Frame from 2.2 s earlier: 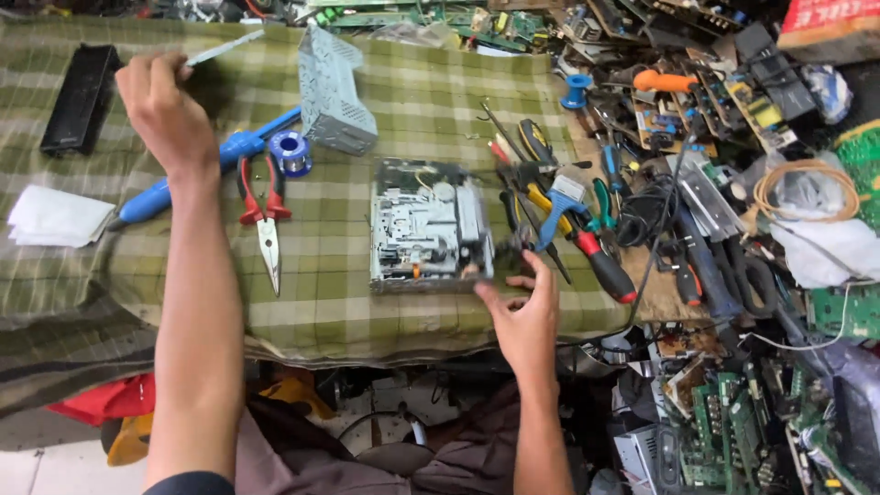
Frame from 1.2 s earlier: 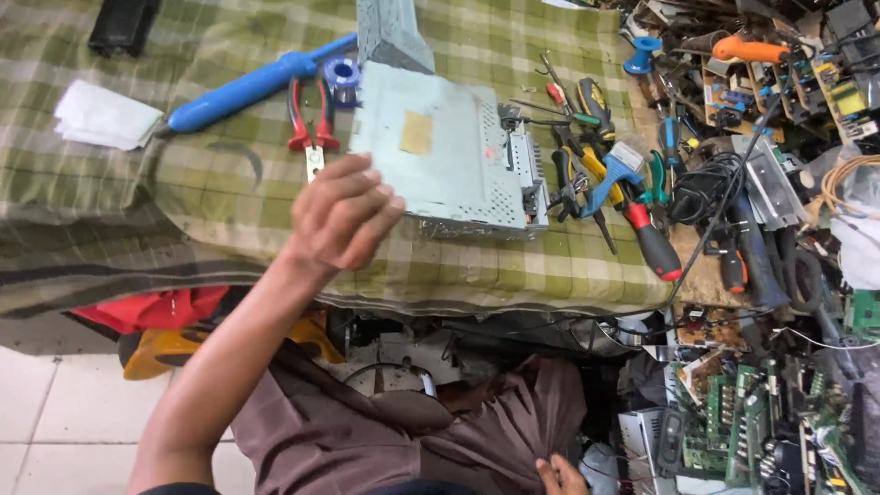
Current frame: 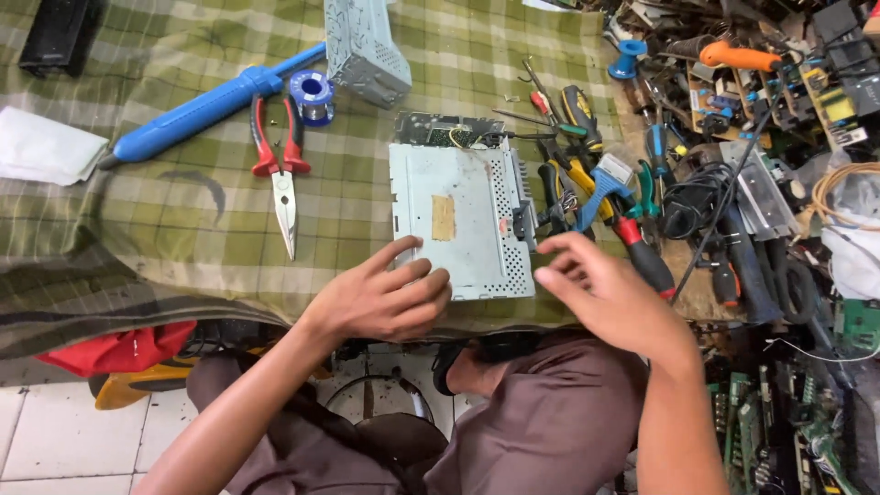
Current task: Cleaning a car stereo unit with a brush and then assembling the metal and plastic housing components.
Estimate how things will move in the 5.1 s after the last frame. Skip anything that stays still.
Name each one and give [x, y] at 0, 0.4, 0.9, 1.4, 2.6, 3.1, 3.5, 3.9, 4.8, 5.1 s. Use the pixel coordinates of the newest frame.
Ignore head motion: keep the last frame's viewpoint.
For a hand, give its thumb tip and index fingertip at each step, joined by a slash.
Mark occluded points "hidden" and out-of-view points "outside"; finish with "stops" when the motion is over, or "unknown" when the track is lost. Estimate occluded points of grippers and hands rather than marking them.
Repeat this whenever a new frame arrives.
flat grey metal cover plate with tape patch: [458, 221] [458, 211] [462, 169] [454, 167] [457, 159] [458, 158] [457, 158] stops
left hand: [442, 303]/[444, 290] [436, 297]/[390, 207] [447, 248]/[409, 169] [437, 245]/[393, 161] [422, 232]/[411, 193] [423, 235]/[410, 197] [420, 233]/[409, 193] [421, 231]/[406, 167] [423, 232]/[393, 155] [426, 235]/[398, 162]
right hand: [545, 274]/[542, 253] [531, 262]/[525, 229] [533, 209]/[531, 190] [520, 213]/[528, 194] [524, 198]/[523, 180] [514, 193]/[515, 179] [517, 197]/[517, 178] [513, 208]/[512, 181] [507, 204]/[510, 171] [503, 206]/[507, 172]

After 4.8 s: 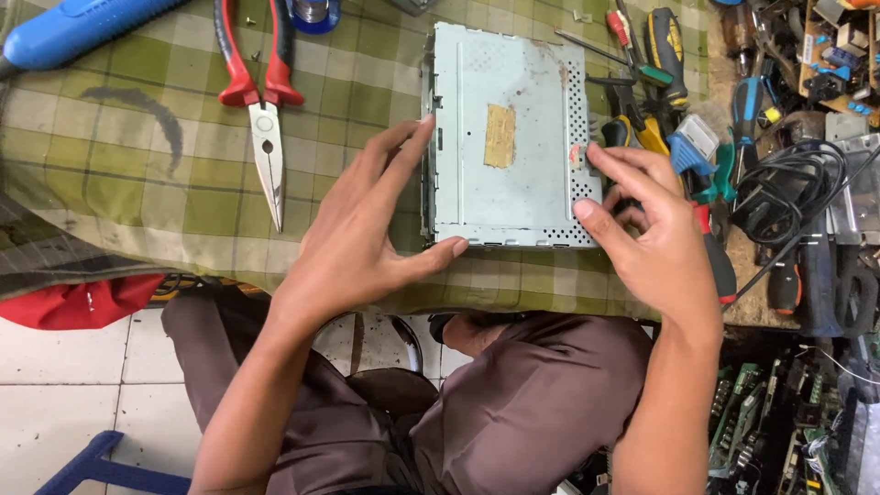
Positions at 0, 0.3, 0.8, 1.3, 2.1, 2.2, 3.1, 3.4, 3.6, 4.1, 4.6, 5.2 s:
flat grey metal cover plate with tape patch: [512, 138] [513, 134] [516, 134] [533, 154] [534, 151] [536, 152] [528, 169] [527, 171] [530, 188] [534, 195] [520, 176] [546, 146]
car stereo unit: [506, 143] [506, 143] [506, 143] [506, 143] [512, 155] [513, 157] [493, 167] [492, 169] [497, 185] [517, 196] [513, 181] [540, 157]
left hand: [464, 242]/[430, 116] [465, 241]/[433, 124] [462, 236]/[437, 123] [473, 236]/[433, 101] [459, 67]/[476, 31] [456, 70]/[479, 27] [459, 76]/[487, 45] [446, 77]/[468, 45] [435, 106]/[447, 78] [446, 250]/[404, 257] [435, 289]/[405, 233] [480, 235]/[432, 170]
right hand: [583, 203]/[589, 149] [576, 204]/[585, 151] [592, 206]/[607, 146] [607, 228]/[623, 164] [604, 280]/[608, 242] [602, 279]/[607, 247] [604, 335]/[583, 297] [601, 338]/[579, 313] [601, 340]/[581, 300] [614, 210]/[641, 159] [543, 261]/[567, 161] [585, 261]/[593, 232]

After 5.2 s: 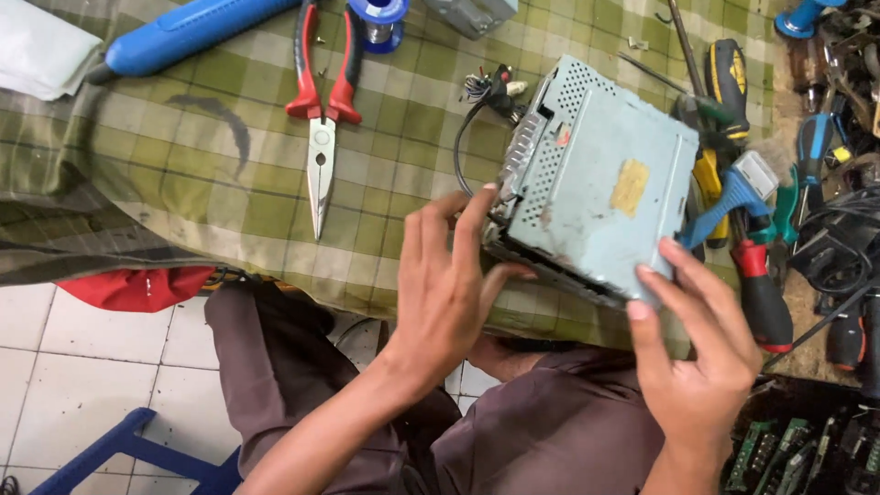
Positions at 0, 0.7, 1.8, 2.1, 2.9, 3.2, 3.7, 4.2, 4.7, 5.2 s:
flat grey metal cover plate with tape patch: [605, 179] [590, 169] [589, 165] [606, 168] [616, 164] [626, 168] [623, 163] stops
car stereo unit: [594, 187] [579, 175] [580, 172] [598, 174] [611, 168] [619, 170] [617, 164] stops
left hand: [526, 260]/[488, 193] [503, 238]/[489, 238] [498, 236]/[487, 237] [529, 249]/[515, 193] [562, 236]/[577, 208] [536, 237]/[586, 166] [556, 239]/[587, 175] [554, 233]/[584, 176] [551, 234]/[580, 176] [533, 220]/[584, 177]
right hand: [637, 298]/[648, 269] [628, 284]/[626, 270] [605, 286]/[612, 276] [628, 291]/[638, 277] [631, 297]/[655, 300] [633, 295]/[673, 294] [636, 288]/[666, 284] [638, 284]/[668, 286] [636, 281]/[662, 279] [633, 266]/[639, 258]

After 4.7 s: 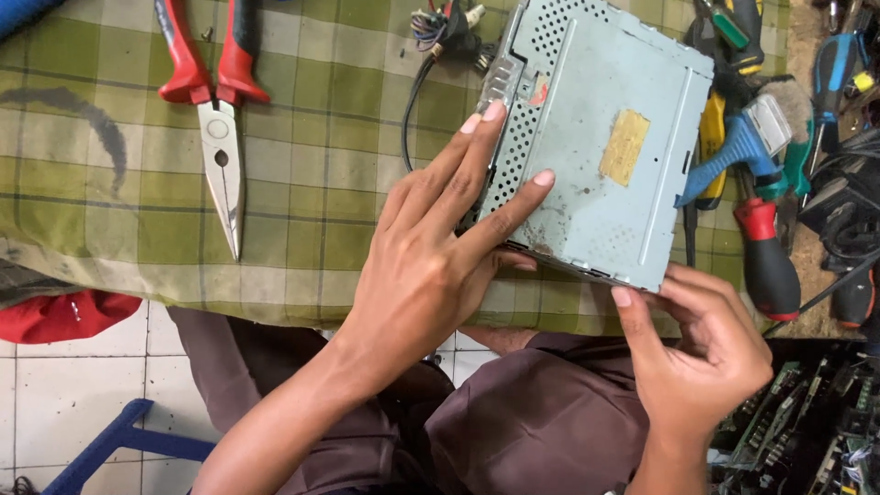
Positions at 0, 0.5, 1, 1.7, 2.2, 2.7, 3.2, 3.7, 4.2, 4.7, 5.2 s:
flat grey metal cover plate with tape patch: [600, 138] [598, 142] [604, 146] [600, 143] [604, 144] [607, 152] [614, 155] [611, 161] [617, 163] stops
car stereo unit: [591, 143] [589, 148] [596, 153] [593, 150] [597, 149] [599, 156] [607, 160] [603, 165] [609, 169] [608, 174] [607, 177]
left hand: [518, 236]/[546, 173] [493, 223]/[551, 175] [533, 239]/[555, 180] [540, 259]/[546, 166] [481, 263]/[503, 139] [491, 255]/[524, 148] [490, 237]/[532, 155] [512, 245]/[529, 157] [559, 273]/[526, 157] [531, 227]/[493, 128] [508, 235]/[477, 193]
right hand: [623, 284]/[654, 279] [618, 269]/[626, 265] [626, 275]/[629, 270] [650, 269]/[683, 207] [643, 272]/[675, 216] [635, 276]/[676, 222] [638, 278]/[680, 223] [632, 281]/[677, 226] [635, 283]/[674, 229] [634, 284]/[675, 227] [641, 294]/[667, 225]

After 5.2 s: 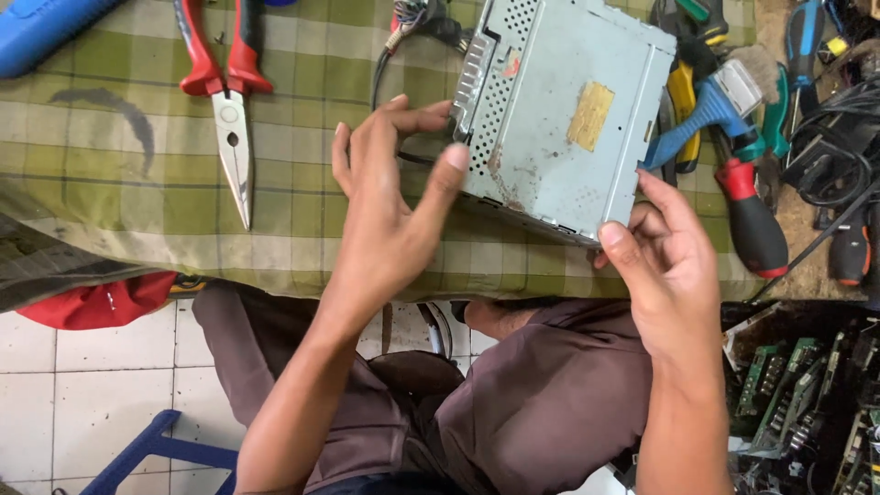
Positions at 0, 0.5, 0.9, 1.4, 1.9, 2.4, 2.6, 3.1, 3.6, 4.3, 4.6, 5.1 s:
flat grey metal cover plate with tape patch: [568, 110] [554, 100] [558, 99] [562, 104] [562, 109] [559, 104] [531, 110] [554, 100] [533, 108] [474, 92] [479, 104] [488, 95]
car stereo unit: [560, 118] [546, 108] [550, 107] [555, 110] [553, 118] [546, 120] [522, 120] [540, 117] [522, 119] [464, 106] [470, 116] [458, 102]
left hand: [465, 160]/[444, 138] [458, 157]/[433, 164] [458, 158]/[434, 162] [468, 161]/[438, 160] [466, 175]/[439, 173] [462, 183]/[431, 178] [456, 180]/[423, 177] [459, 180]/[429, 172] [423, 169]/[421, 185] [382, 168]/[391, 171] [395, 176]/[399, 172] [426, 223]/[424, 225]
right hand: [607, 230]/[632, 172] [602, 223]/[632, 170] [608, 222]/[635, 168] [602, 222]/[632, 169] [603, 224]/[627, 170] [457, 117]/[443, 13] [483, 88]/outside [475, 105]/[483, 69] [475, 28]/outside outside/[606, 82] [536, 48]/[549, 112] [488, 232]/[528, 158]

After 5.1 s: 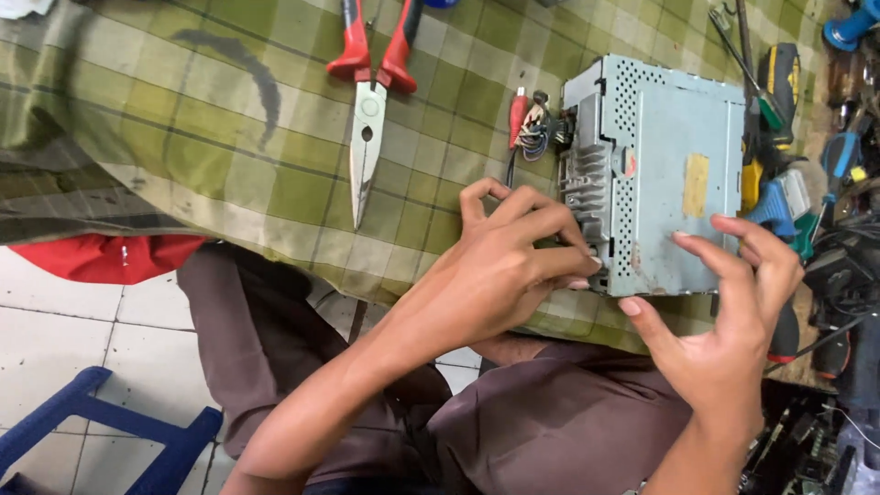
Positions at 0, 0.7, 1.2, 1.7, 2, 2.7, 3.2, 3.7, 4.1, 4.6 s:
flat grey metal cover plate with tape patch: [677, 179] [669, 175] [673, 176] [672, 170] [674, 167] [683, 122] [707, 189] [698, 197] [700, 193] [700, 187]
car stereo unit: [657, 182] [652, 178] [654, 179] [654, 174] [655, 171] [625, 166] [687, 192] [682, 201] [690, 197] [688, 191]
left hand: [580, 279]/[582, 282] [587, 276]/[575, 264] [588, 276]/[567, 263] [589, 264]/[568, 263] [591, 268]/[571, 265] [596, 277]/[571, 270] [609, 297]/[589, 283] [676, 221]/[669, 166] [647, 126]/[609, 74] [648, 123]/[620, 62]
right hand: [626, 298]/[676, 237] [691, 282]/[727, 231] [646, 281]/[724, 220] [618, 263]/[627, 252] [687, 273]/[670, 265] [776, 119]/[773, 186] [855, 122]/[850, 134] [744, 193]/[789, 135] [740, 191]/[797, 130] [757, 195]/[839, 114]

